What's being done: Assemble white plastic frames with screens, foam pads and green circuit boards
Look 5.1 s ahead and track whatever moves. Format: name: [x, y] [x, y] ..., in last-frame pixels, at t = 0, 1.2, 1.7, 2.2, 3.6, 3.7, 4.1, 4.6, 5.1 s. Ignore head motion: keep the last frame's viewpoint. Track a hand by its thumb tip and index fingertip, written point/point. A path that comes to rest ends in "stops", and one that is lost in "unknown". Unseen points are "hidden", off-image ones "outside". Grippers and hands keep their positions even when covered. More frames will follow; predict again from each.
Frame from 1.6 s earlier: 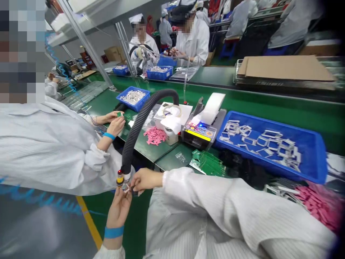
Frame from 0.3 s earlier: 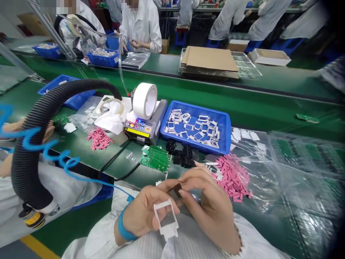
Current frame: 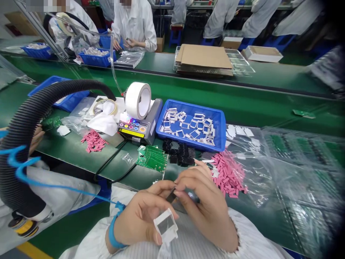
white plastic frame: [166, 226] [151, 197] [153, 201] [132, 214] [150, 234] [150, 235] [152, 229] [137, 193] [146, 208]
small dark glass screen: [172, 196] [161, 180] [161, 191] [151, 197] [157, 198] [158, 199] [157, 197] [150, 180] [158, 192]
left hand: [163, 243]/[178, 217] [144, 194]/[160, 191] [146, 201]/[161, 193] [122, 204]/[145, 209] outside/[162, 224] outside/[163, 225] outside/[163, 220] [128, 188]/[146, 186] [137, 206]/[158, 200]
right hand: [181, 186]/[178, 193] [182, 193]/[180, 199] [164, 195]/[159, 181] [155, 212]/[154, 185] [165, 188]/[163, 195] [165, 188]/[162, 195] [163, 187]/[162, 194] [180, 187]/[181, 194] [154, 200]/[150, 184]

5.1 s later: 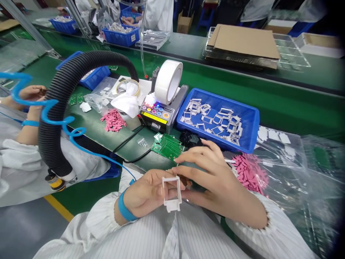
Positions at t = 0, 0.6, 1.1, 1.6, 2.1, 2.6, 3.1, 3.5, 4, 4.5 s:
white plastic frame: [171, 194] [168, 169] [168, 163] [169, 160] [176, 169] [173, 172] [173, 173] [183, 185] [167, 194] [160, 176]
small dark glass screen: [183, 181] [192, 164] [168, 162] [169, 159] [176, 169] [173, 172] [173, 173] [183, 184] [166, 192] [160, 175]
white backing plate: hidden hidden hidden hidden hidden hidden hidden [216, 179] [178, 178] [171, 163]
white plastic frame: hidden hidden hidden hidden [219, 167] [213, 171] [206, 178] stops
left hand: [164, 189]/[183, 189] [169, 178]/[169, 161] [175, 168]/[163, 160] [173, 164]/[160, 159] [173, 164]/[183, 162] [170, 166]/[179, 164] [169, 168]/[179, 165] [178, 185]/[192, 178] [159, 194]/[176, 188] [155, 177]/[168, 170]
right hand: [176, 187]/[173, 171] [192, 169]/[194, 155] [172, 166]/[177, 160] [162, 168]/[172, 155] [233, 173]/[232, 173] [225, 168]/[223, 168] [219, 160]/[218, 159] [223, 172]/[209, 172] [177, 170]/[172, 165] [195, 177]/[191, 182]

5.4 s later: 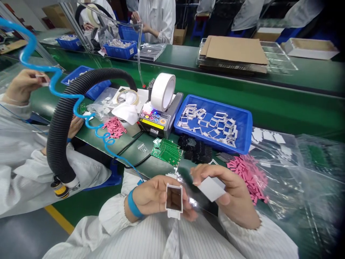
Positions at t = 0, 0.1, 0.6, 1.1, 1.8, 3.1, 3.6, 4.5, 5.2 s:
white plastic frame: [174, 200] [176, 201] [175, 201] [183, 200] [186, 200] [152, 180] [156, 184] [86, 187] [126, 191]
small dark glass screen: [174, 198] [176, 199] hidden hidden hidden hidden hidden [86, 186] [130, 189]
white backing plate: [212, 189] [212, 193] [177, 199] [183, 200] [186, 200] [152, 179] [155, 184] hidden hidden
small piece of clear tape: hidden hidden hidden hidden hidden hidden hidden [154, 131] [151, 138]
left hand: [166, 195]/[186, 198] [167, 193]/[188, 202] [171, 185]/[185, 200] [172, 192]/[193, 199] [178, 192]/[196, 198] [150, 172]/[162, 177] [156, 195]/[163, 172] [80, 188]/[86, 175] [129, 187]/[133, 182]
right hand: [223, 200]/[201, 177] [220, 206]/[196, 182] [181, 209]/[179, 205] [229, 174]/[222, 172] [225, 172]/[227, 177] [167, 188]/[157, 167] [161, 190]/[158, 176] [155, 132]/[159, 137] [153, 136]/[158, 141]

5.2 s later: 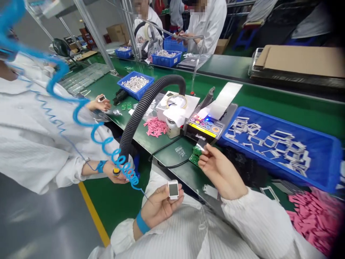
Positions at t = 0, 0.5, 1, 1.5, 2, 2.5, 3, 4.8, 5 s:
white plastic frame: [173, 190] [221, 182] [231, 182] [222, 177] [195, 179] [201, 178] stops
small dark glass screen: [173, 189] [227, 181] [239, 181] [229, 177] hidden hidden hidden hidden hidden
pink foam strip: hidden hidden hidden hidden [202, 179] [211, 180] hidden hidden hidden
small piece of clear tape: [201, 145] [262, 205] [242, 181] [229, 177] hidden hidden hidden hidden hidden
white plastic frame: [267, 209] [267, 209] [267, 209] [267, 209] [267, 209] [267, 209] [263, 197] hidden [147, 177]
left hand: [173, 187]/[176, 184] [223, 177]/[230, 175] [235, 176]/[241, 174] [223, 174]/[228, 169] [200, 186]/[199, 175] [204, 188]/[208, 181] [253, 209]/[255, 189] unknown
right hand: [205, 143]/[209, 149] [265, 206]/[269, 218] [249, 181]/[252, 188] [236, 176]/[236, 169] [252, 201]/[245, 188] [279, 197]/[280, 200] [267, 203]/[263, 211] unknown

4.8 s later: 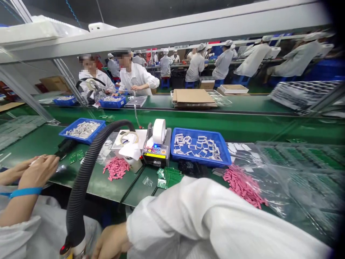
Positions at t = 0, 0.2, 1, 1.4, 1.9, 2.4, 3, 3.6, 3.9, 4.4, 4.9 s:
white plastic frame: hidden [116, 239] [191, 206] [195, 207] [187, 204] [190, 212] [182, 226] [199, 230] [198, 231] [179, 209] [190, 215]
small dark glass screen: hidden [132, 232] [198, 189] [197, 190] [191, 190] [189, 197] [192, 205] [194, 202] [194, 204] [186, 193] [193, 197]

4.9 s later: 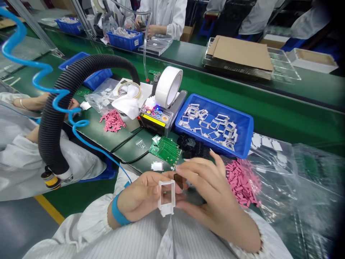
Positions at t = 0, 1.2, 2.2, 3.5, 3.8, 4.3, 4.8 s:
white plastic frame: [167, 197] [163, 165] [151, 161] [165, 196] [167, 187] [152, 165] [166, 197]
small dark glass screen: [178, 181] [164, 165] [151, 161] [164, 193] [166, 185] [152, 164] [166, 195]
white backing plate: hidden hidden hidden [179, 185] [175, 171] [163, 158] [184, 193]
left hand: [162, 188]/[181, 193] [165, 174]/[157, 165] [148, 156]/[158, 153] [159, 190]/[175, 191] [159, 185]/[173, 180] [146, 162]/[159, 159] [159, 188]/[177, 193]
right hand: [177, 196]/[176, 175] [164, 171]/[173, 163] [229, 166]/[228, 166] [179, 179]/[176, 174] [181, 172]/[175, 166] [190, 186]/[189, 194] [192, 199]/[177, 180]

